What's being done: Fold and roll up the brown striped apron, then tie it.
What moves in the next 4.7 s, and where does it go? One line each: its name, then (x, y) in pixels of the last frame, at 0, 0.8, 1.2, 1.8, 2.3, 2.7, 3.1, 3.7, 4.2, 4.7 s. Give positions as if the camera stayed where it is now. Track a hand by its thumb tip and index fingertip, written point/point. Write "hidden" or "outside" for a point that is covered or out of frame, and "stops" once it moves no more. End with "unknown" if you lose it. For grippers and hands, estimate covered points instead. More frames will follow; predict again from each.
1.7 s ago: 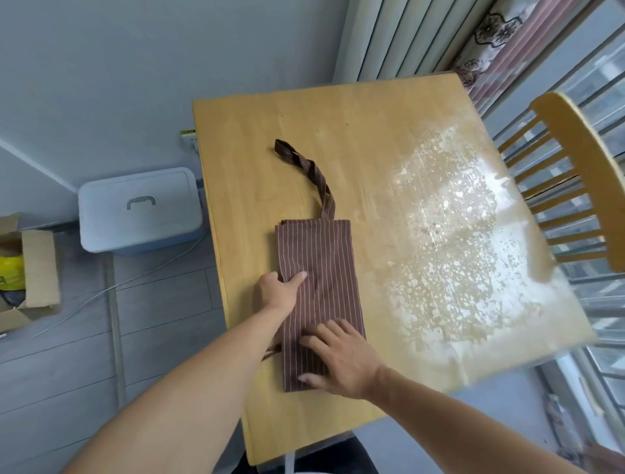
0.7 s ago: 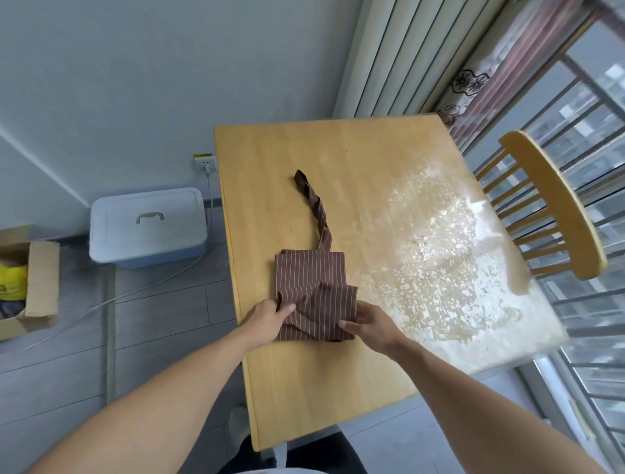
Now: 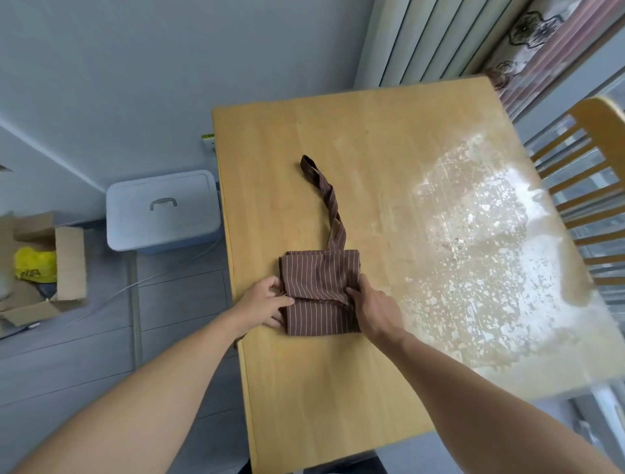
brown striped apron: (320, 292) (321, 290) (322, 285) (322, 283) (323, 312) (318, 310) (310, 322) (326, 311) (335, 318) (382, 314)
left hand: (293, 301)/(289, 294) (256, 270)/(249, 258) (291, 257)/(287, 249) (309, 335)/(307, 275) (301, 301)/(276, 322) (296, 292)/(279, 295) (286, 329)/(287, 305) (329, 302)/(325, 302) (328, 281)/(323, 302) (381, 296)/(379, 308)
right hand: (352, 285)/(357, 286) (351, 278)/(357, 282) (350, 275)/(362, 274) (319, 328)/(311, 280) (342, 323)/(346, 316) (341, 305)/(362, 301) (332, 305)/(344, 317) (337, 276)/(354, 266) (327, 349)/(363, 265) (387, 326)/(402, 288)

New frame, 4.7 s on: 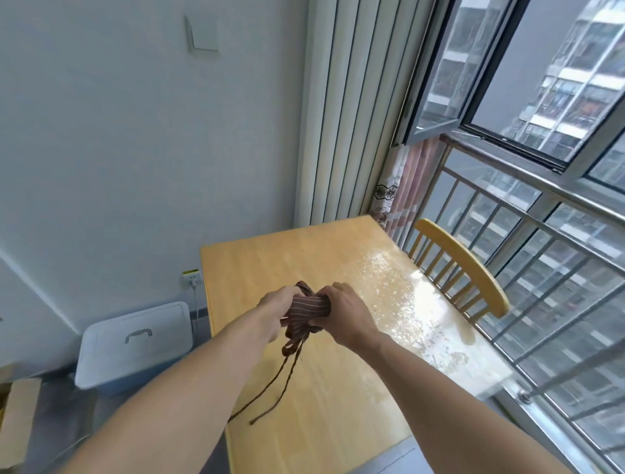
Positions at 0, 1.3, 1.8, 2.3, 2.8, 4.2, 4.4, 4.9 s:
brown striped apron: (307, 310) (328, 247) (323, 253) (362, 298) (354, 264) (357, 296) (344, 271) (345, 263)
left hand: (302, 296)/(304, 306) (336, 241)/(329, 246) (333, 251)/(313, 249) (358, 303)/(359, 280) (367, 263)/(361, 223) (364, 295)/(355, 283) (348, 265)/(328, 261) (341, 272)/(325, 267)
right hand: (311, 318)/(315, 298) (359, 249)/(368, 256) (356, 275)/(352, 273) (361, 245)/(361, 243) (370, 238)/(365, 239) (357, 250)/(383, 268) (347, 248)/(355, 270) (368, 280)/(371, 292)

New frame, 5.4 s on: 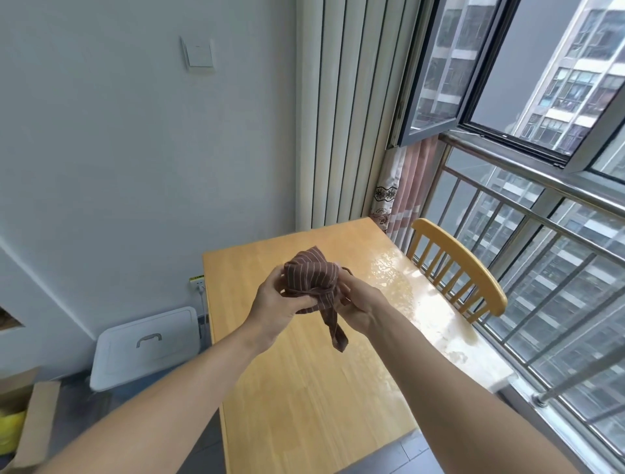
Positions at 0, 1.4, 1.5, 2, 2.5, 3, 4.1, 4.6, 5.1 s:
brown striped apron: (311, 278) (296, 395) (298, 395) (299, 394) (296, 391) (291, 398) (294, 397) (299, 396) (300, 396)
left hand: (319, 300)/(306, 272) (295, 378)/(300, 372) (295, 382)/(303, 372) (302, 379)/(306, 386) (289, 370)/(293, 380) (284, 379)/(292, 379) (279, 372)/(291, 376) (306, 376)/(304, 388) (298, 381)/(302, 383)
right hand: (329, 267)/(323, 276) (306, 388)/(301, 379) (305, 386)/(302, 380) (301, 383)/(304, 378) (297, 371)/(300, 383) (295, 377)/(296, 374) (316, 382)/(321, 400) (309, 381)/(309, 380) (309, 364)/(310, 362)

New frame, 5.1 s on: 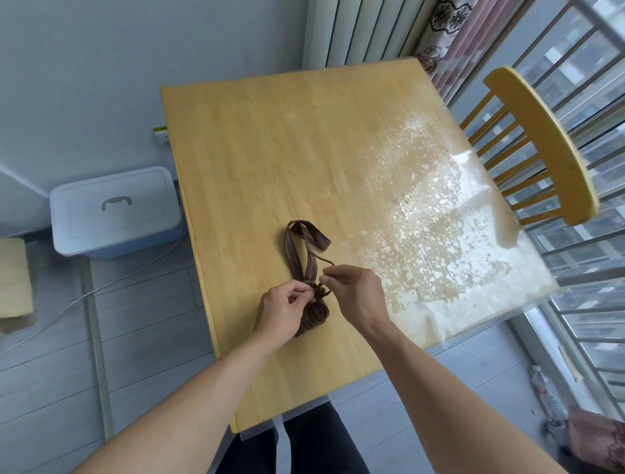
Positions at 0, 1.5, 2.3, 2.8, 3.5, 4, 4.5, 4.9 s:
brown striped apron: (312, 310) (319, 312) (317, 313) (315, 309) (309, 317) (306, 318) (339, 339) outside
left hand: (309, 291)/(314, 294) (313, 304)/(314, 303) (309, 308)/(308, 305) (326, 315)/(317, 313) (296, 312)/(292, 322) (288, 305)/(273, 308) (354, 353)/(341, 332) outside
right hand: (327, 273)/(326, 269) (329, 301)/(323, 298) (324, 304)/(320, 309) (319, 304)/(315, 312) (348, 309)/(335, 307) (300, 298)/(315, 304) (347, 311)/(335, 327) outside

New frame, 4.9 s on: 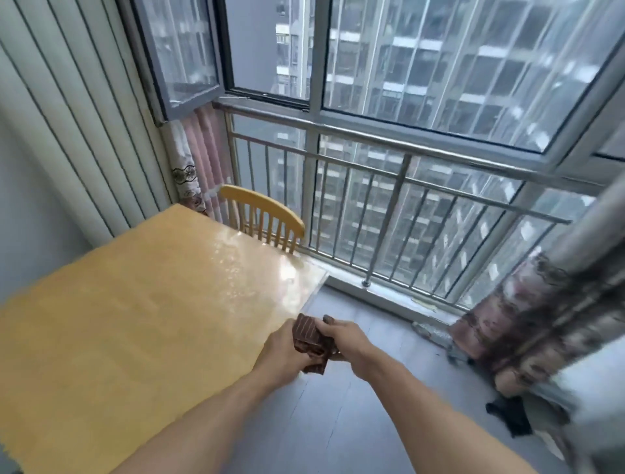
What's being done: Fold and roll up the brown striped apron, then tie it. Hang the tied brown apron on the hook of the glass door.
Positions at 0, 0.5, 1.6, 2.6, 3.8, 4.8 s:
brown striped apron: (311, 341) (571, 331) outside outside outside hidden
left hand: (320, 363)/(308, 335) (565, 360)/(545, 321) outside unknown
right hand: (312, 325)/(311, 336) outside unknown

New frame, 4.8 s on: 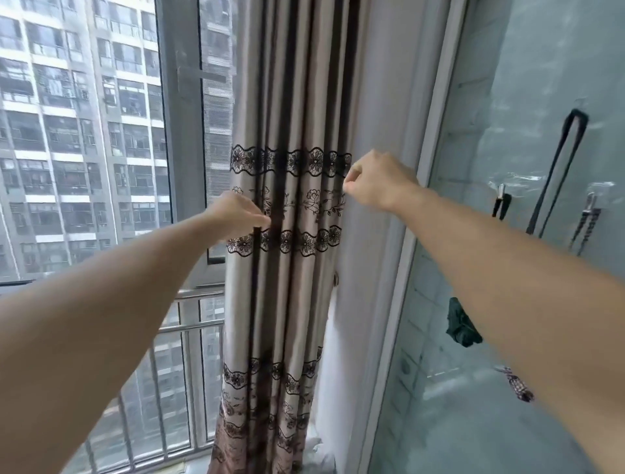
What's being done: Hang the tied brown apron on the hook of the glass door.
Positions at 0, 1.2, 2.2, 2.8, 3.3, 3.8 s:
brown striped apron: hidden (501, 277) (512, 279) (524, 286) stops
left hand: (270, 221)/(265, 221) (485, 329)/(481, 314) (530, 276)/(524, 253) (517, 293)/(529, 277) (510, 290)/(523, 272) (518, 292)/(536, 261)
right hand: (356, 188)/(349, 192) (494, 267)/(509, 259) (607, 303)/outside (614, 304)/(620, 290) (517, 363)/(532, 365) (539, 372)/(560, 365)

